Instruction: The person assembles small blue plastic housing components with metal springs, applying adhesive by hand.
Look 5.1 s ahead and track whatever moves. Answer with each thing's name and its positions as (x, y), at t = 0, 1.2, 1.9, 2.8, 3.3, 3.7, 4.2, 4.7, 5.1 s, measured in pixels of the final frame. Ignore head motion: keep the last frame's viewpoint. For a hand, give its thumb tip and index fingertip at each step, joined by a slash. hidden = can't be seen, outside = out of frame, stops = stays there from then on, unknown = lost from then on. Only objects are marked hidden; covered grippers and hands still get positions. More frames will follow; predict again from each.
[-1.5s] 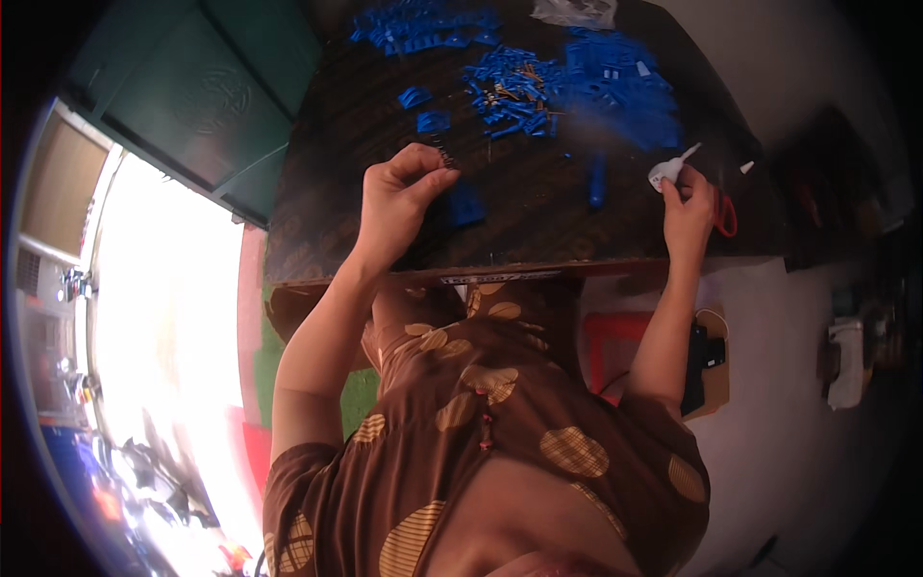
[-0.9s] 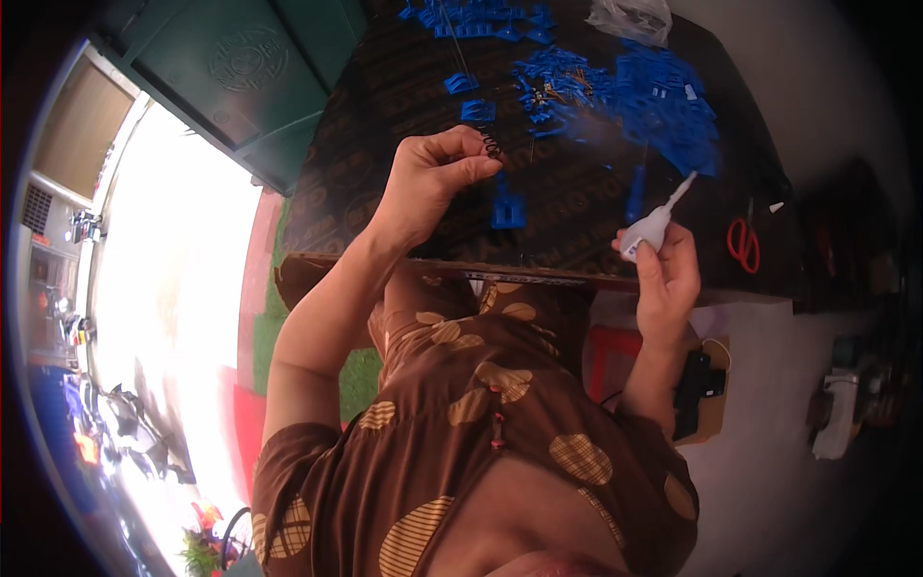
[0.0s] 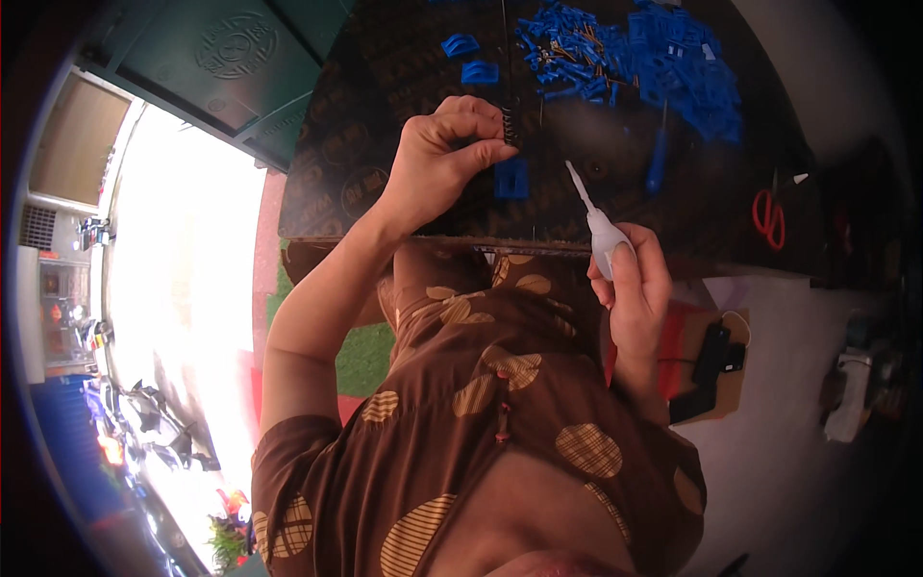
white glue bottle: (606, 239) (597, 208) (598, 208) (597, 200) (622, 187) (696, 186) (722, 167) (734, 169) (734, 169)
blue plastic mount with metal spring rod: (509, 130) (529, 125) hidden (525, 127) (515, 118) (519, 93) (547, 56) (559, 42) (585, 49)
left hand: (510, 156)/(503, 146) (521, 152)/(520, 139) unknown
right hand: (621, 245)/(605, 235) (598, 212)/(607, 201) (599, 210)/(608, 197) (599, 202)/(608, 188) (631, 198)/(617, 192) (697, 197)/(693, 167) (713, 172)/(725, 167) (712, 185)/(728, 175) (599, 93)/(615, 85)

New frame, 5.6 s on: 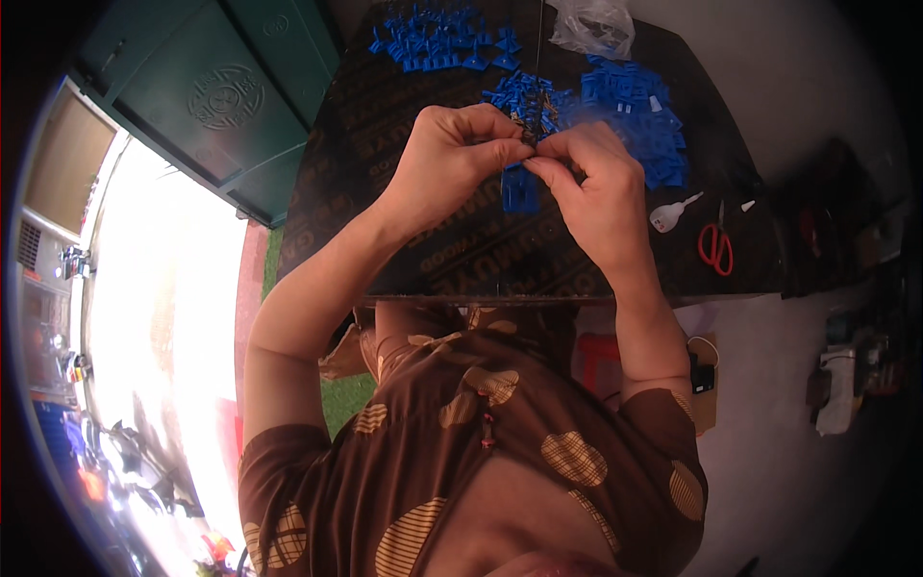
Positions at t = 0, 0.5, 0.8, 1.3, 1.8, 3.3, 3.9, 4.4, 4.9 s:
blue plastic mount with metal spring rod: (531, 127) (533, 126) (544, 126) (541, 113) (576, 97) (535, 81) (539, 83) (530, 86) (535, 89)
left hand: (523, 152)/(510, 160) (521, 152)/(517, 157) (516, 146)/(520, 138) (513, 137)/(528, 120) (531, 200)/(505, 137) (501, 192)/(503, 148) (494, 192)/(504, 149) (484, 190)/(511, 153) (489, 195)/(512, 156)
right hand: (535, 164)/(550, 154) (536, 159)/(548, 155) (539, 150)/(553, 149) (541, 140)/(553, 140) (560, 109)/(570, 120) (526, 87)/(523, 92) (526, 93)/(527, 103) (521, 99)/(526, 107) (523, 101)/(534, 114)

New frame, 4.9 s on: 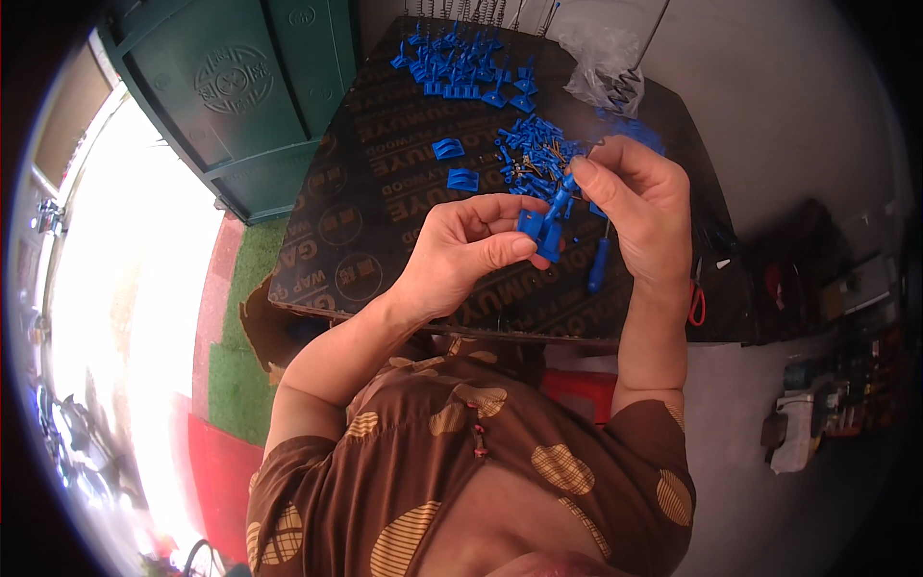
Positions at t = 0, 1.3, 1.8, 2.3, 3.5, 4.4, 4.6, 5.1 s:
blue plastic mount with metal spring rod: (584, 154) (587, 158) (585, 157) (586, 158) (607, 184) (594, 174) stops
left hand: (532, 245)/(542, 206) (534, 243)/(545, 208) (533, 243)/(543, 206) (534, 241)/(544, 205) (547, 261)/(518, 183) (533, 257)/(533, 208) (530, 254)/(534, 209) (523, 243)/(538, 213)

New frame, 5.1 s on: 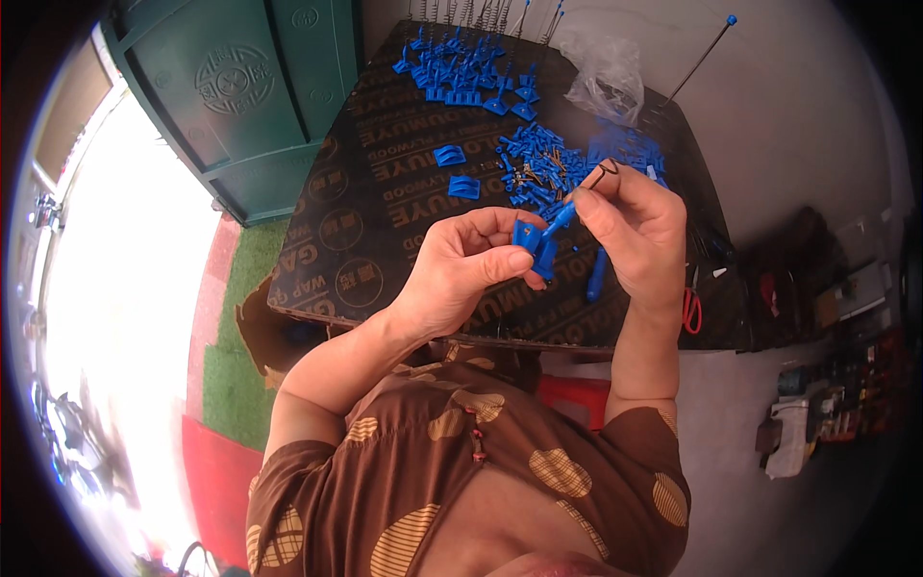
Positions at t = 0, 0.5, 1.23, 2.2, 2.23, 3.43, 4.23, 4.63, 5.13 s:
blue plastic mount with metal spring rod: (593, 183) (591, 184) (584, 173) (593, 182) (594, 182) (588, 180) (586, 166) stops
left hand: (528, 253)/(541, 223) (523, 245)/(542, 227) (505, 226)/(543, 223) (522, 241)/(539, 218) (523, 243)/(537, 218) unknown

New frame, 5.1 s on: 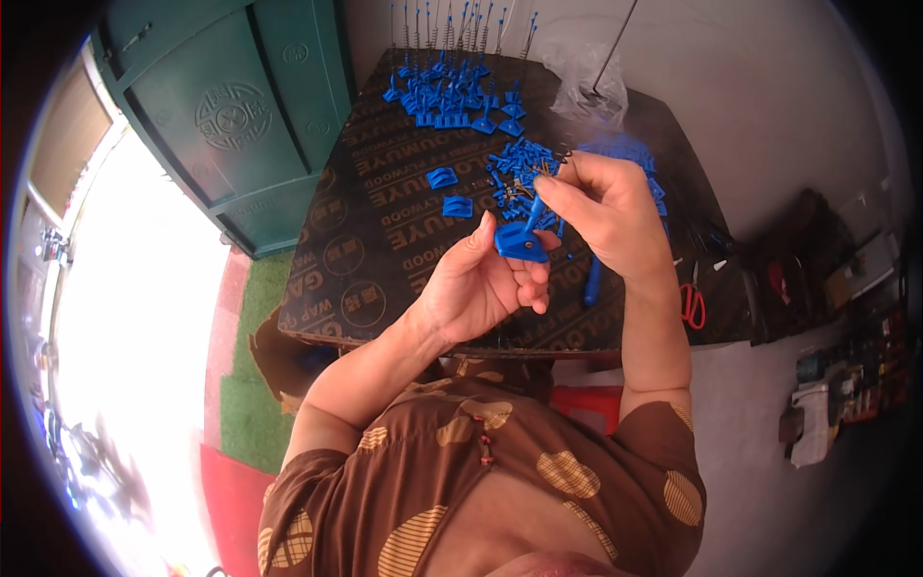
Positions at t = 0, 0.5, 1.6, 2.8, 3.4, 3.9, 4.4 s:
blue plastic mount with metal spring rod: (557, 170) (557, 179) (546, 217) (543, 251) (545, 258) (532, 271) (529, 274)
left hand: (477, 208)/(551, 240) (486, 221)/(543, 231) (500, 262)/(516, 239) (523, 279)/(522, 260) (520, 292)/(523, 278) (508, 299)/(517, 287) (508, 300)/(511, 292)
right hand: (541, 184)/(552, 205) (544, 191)/(552, 210) (533, 234)/(536, 235) (530, 268)/(541, 269) (533, 274)/(545, 276) (524, 286)/(541, 288) (525, 288)/(539, 290)

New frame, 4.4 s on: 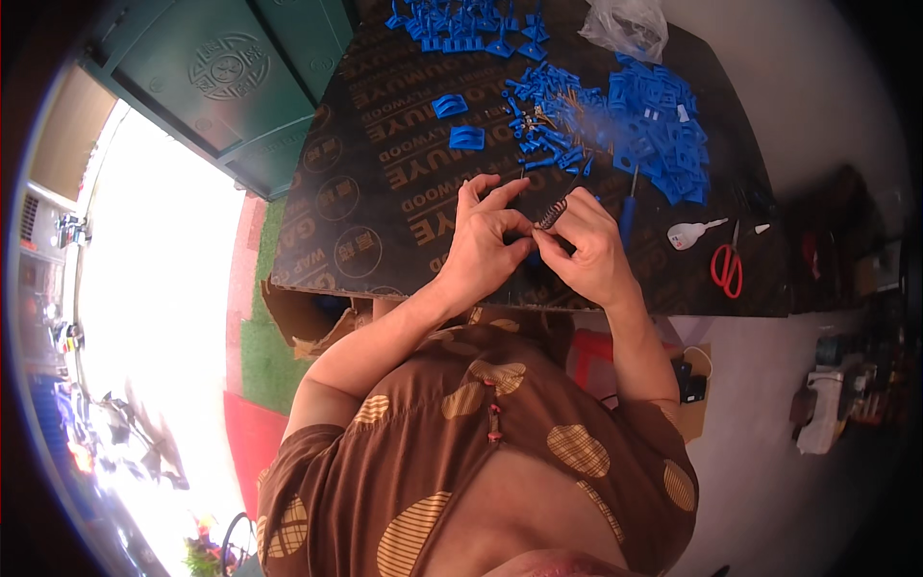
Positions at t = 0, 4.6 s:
left hand: (524, 246)/(528, 236) (503, 229)/(509, 224)

